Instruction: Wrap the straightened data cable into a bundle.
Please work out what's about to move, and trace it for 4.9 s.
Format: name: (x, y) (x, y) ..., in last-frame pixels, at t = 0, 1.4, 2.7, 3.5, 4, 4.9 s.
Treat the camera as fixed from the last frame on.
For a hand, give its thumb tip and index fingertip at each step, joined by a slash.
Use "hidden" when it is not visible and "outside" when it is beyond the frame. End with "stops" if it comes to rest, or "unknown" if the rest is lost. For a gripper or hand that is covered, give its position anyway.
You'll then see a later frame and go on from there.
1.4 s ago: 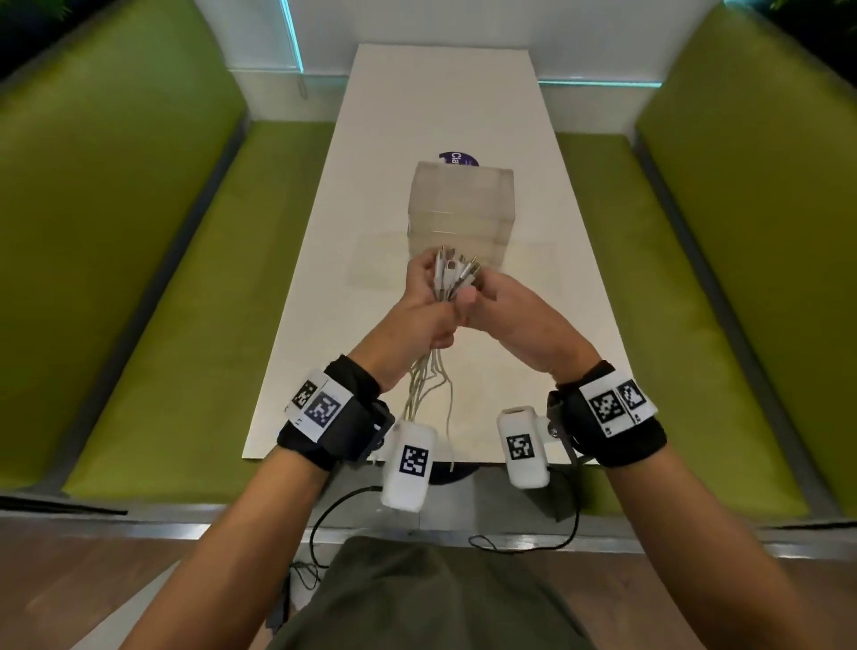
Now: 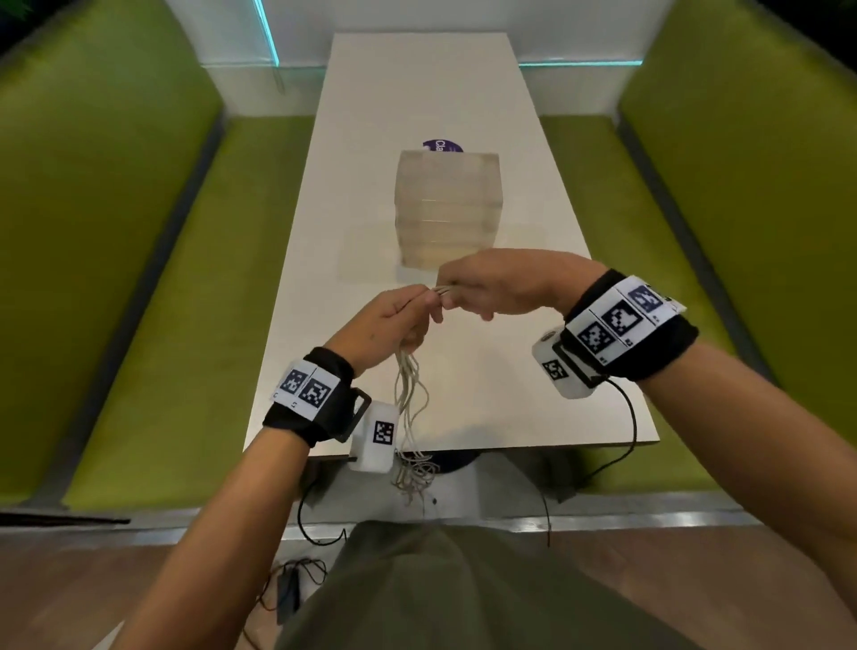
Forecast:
bundle of white data cables: (410, 369) (454, 299) (418, 300) (424, 324) (428, 323) (474, 269)
left hand: (431, 292)/(434, 323) (414, 221)/(460, 223) (386, 217)/(427, 223) (399, 227)/(417, 253) (420, 229)/(427, 261) (444, 320)/(447, 361)
right hand: (447, 296)/(453, 308) (482, 212)/(468, 228) (421, 262)/(422, 276) (404, 315)/(402, 338) (406, 313)/(419, 338) (465, 228)/(458, 251)

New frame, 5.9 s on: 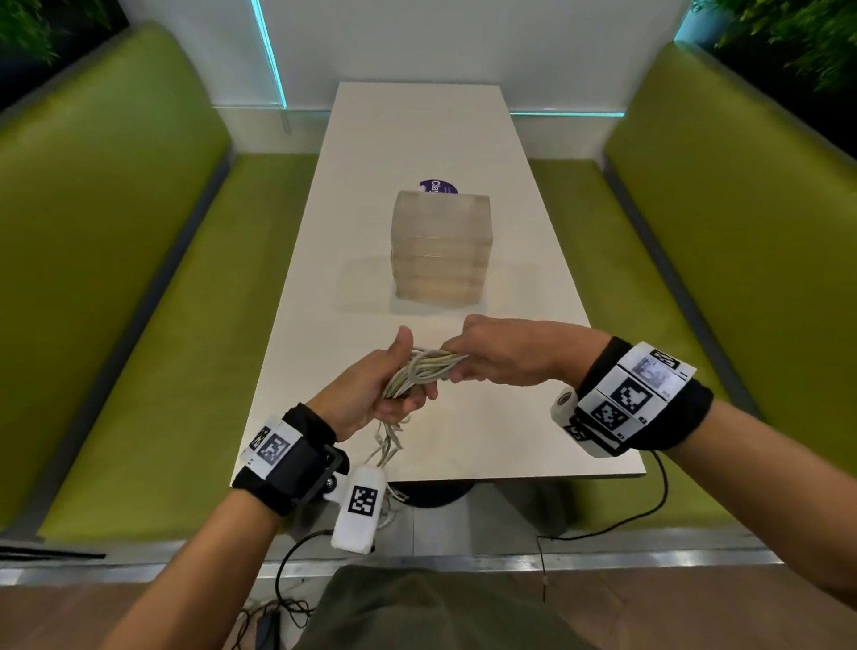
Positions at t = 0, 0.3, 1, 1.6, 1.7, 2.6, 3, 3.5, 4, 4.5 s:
bundle of white data cables: (418, 370) (419, 372) (439, 416) (440, 399) (440, 399) (448, 283) (427, 293) (410, 325) (409, 344) (418, 354)
left hand: (402, 321)/(435, 394) (410, 324)/(426, 398) (470, 427)/(425, 443) (460, 415)/(443, 431) (461, 415)/(440, 431) (402, 305)/(436, 349) (384, 285)/(430, 297) (368, 283)/(424, 288) (423, 298)/(419, 292) (423, 291)/(425, 305)
right hand: (452, 370)/(460, 381) (444, 383)/(435, 391) (467, 441)/(470, 432) (455, 415)/(455, 421) (453, 419)/(451, 421) (471, 298)/(488, 311) (431, 306)/(435, 324) (392, 350)/(399, 340) (385, 366)/(399, 382) (392, 380)/(394, 388)

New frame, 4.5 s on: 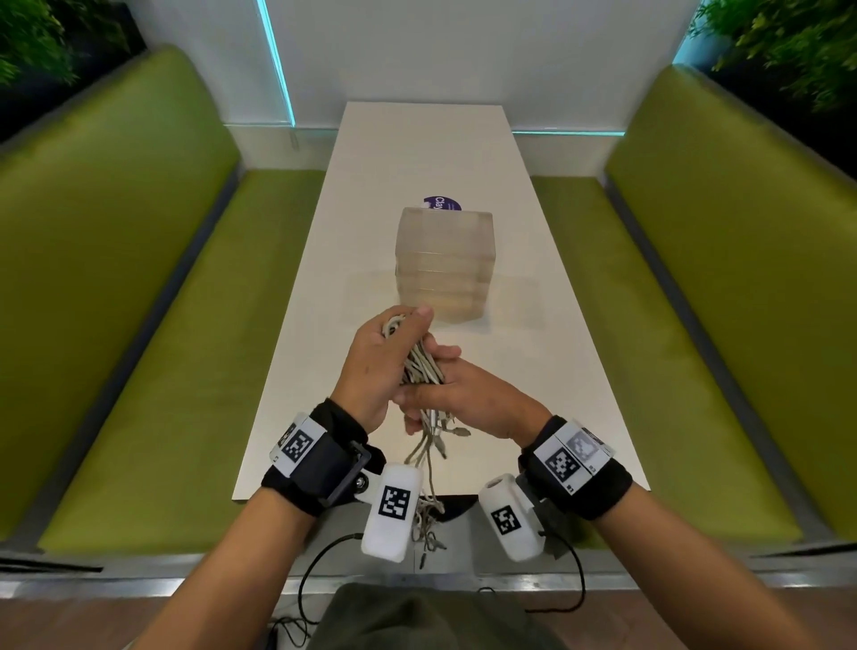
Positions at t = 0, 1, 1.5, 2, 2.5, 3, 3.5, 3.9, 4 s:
bundle of white data cables: (422, 369) (467, 308) (462, 298) (437, 342) (425, 411) (430, 404) (430, 412) (430, 396) (437, 361)
left hand: (427, 306)/(429, 320) (463, 377)/(465, 388) (436, 383)/(427, 418) (415, 373)/(410, 406) (408, 340)/(458, 421) (451, 427)/(436, 435) (452, 430)/(432, 446) (438, 373)/(445, 416) (411, 361)/(442, 406)
right hand: (396, 394)/(397, 401) (444, 306)/(437, 322) (434, 304)/(425, 316) (428, 377)/(439, 384) (450, 390)/(447, 394) (440, 430)/(438, 410) (430, 445)/(440, 440) (435, 411)/(442, 403) (447, 379)/(456, 374)

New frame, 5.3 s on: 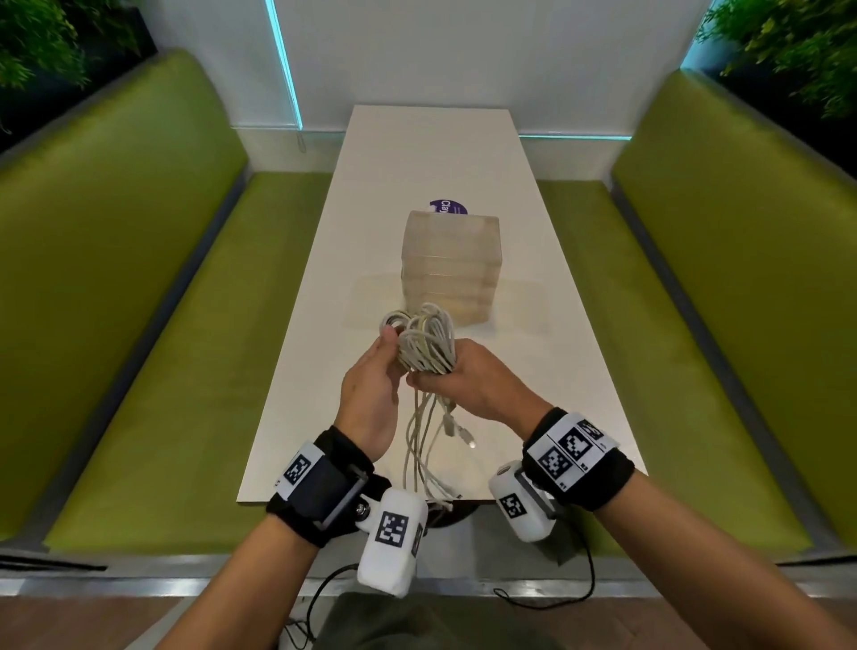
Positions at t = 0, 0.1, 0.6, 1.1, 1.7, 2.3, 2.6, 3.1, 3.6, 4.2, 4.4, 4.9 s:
bundle of white data cables: (427, 351) (430, 349) (411, 384) (417, 382) (459, 320) (464, 314) (445, 323) (430, 375) (423, 446) (428, 428) (428, 415) (438, 331)
left hand: (393, 329)/(420, 324) (391, 318)/(425, 322) (426, 341)/(422, 331) (426, 330)/(421, 337) (447, 399)/(457, 403) (448, 398)/(449, 419) (430, 405)/(424, 426) (435, 399)/(440, 421) (455, 415)/(453, 407) (445, 447)/(449, 432) (447, 421)/(440, 380) (418, 380)/(421, 382)
right hand: (409, 378)/(414, 368) (414, 377)/(409, 375) (386, 413)/(398, 423) (388, 407)/(406, 431) (424, 329)/(425, 350) (427, 324)/(435, 347) (430, 346)/(448, 352) (435, 415)/(435, 382) (452, 412)/(445, 415) (442, 443)/(435, 426) (446, 421)/(443, 403) (449, 353)/(462, 346)

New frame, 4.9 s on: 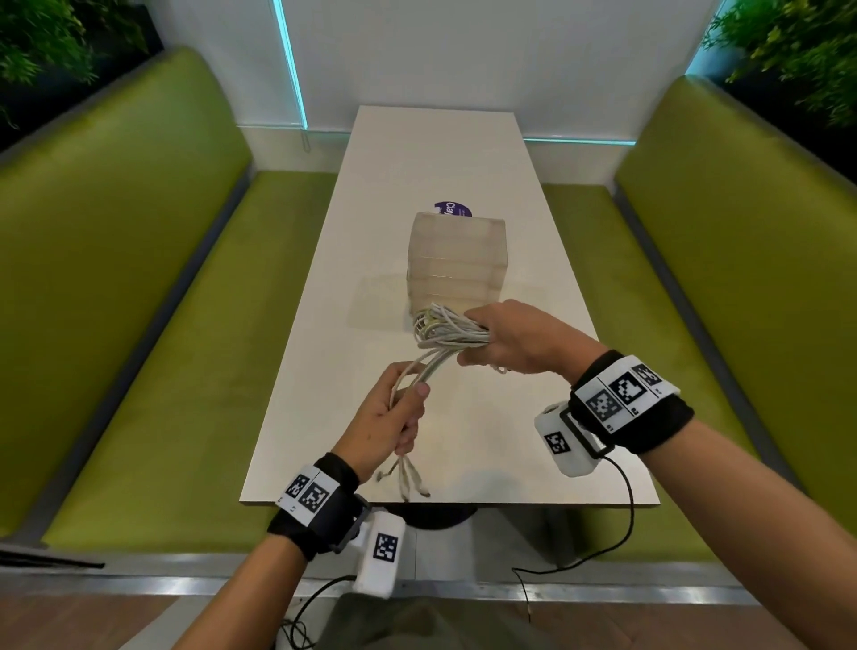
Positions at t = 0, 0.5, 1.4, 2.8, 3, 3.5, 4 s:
bundle of white data cables: (446, 334) (429, 348) (412, 374) (444, 380) (456, 369) (433, 369) (403, 373)
left hand: (425, 382)/(428, 384) (369, 331)/(411, 351) (431, 345)/(421, 340) (441, 426)/(448, 415) (438, 409)/(418, 364) (446, 341)/(430, 335) (415, 344)/(418, 344)
right hand: (457, 355)/(469, 349) (420, 369)/(429, 370) (404, 406)/(410, 392) (436, 433)/(441, 422) (435, 413)/(437, 400) (411, 394)/(403, 385) (391, 390)/(381, 372)

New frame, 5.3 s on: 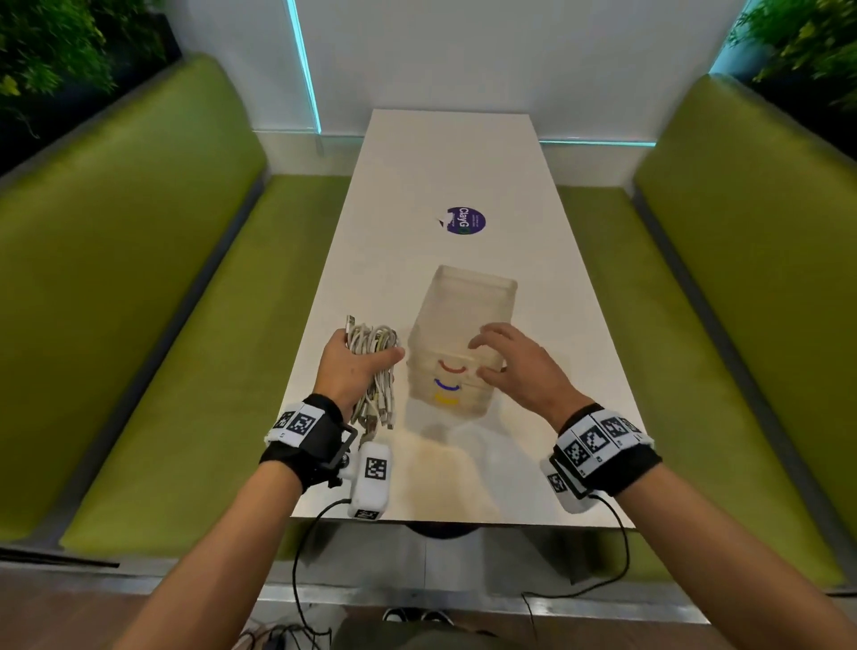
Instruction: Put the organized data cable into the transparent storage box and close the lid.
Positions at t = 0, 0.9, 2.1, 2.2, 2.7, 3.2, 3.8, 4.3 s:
bundle of white data cables: (374, 367) (384, 374) (395, 382) (412, 387) (459, 428) (442, 441) (444, 457) (430, 438)
transparent storage box with drawers: (459, 338) (455, 365) (455, 365) (455, 365) (455, 365) (451, 362) stops
left hand: (402, 350)/(375, 338) (415, 364)/(379, 343) (427, 361)/(400, 347) (437, 359)/(416, 341) (408, 358)/(395, 314) (416, 395)/(453, 362) (419, 394)/(452, 361) (423, 393)/(451, 361)
right hand: (483, 373)/(472, 349) (456, 468)/(446, 429) (415, 412)/(425, 360) (399, 414)/(402, 356) (450, 465)/(455, 456) (470, 471)/(468, 453) (471, 487)/(481, 474) (438, 459)/(469, 436)

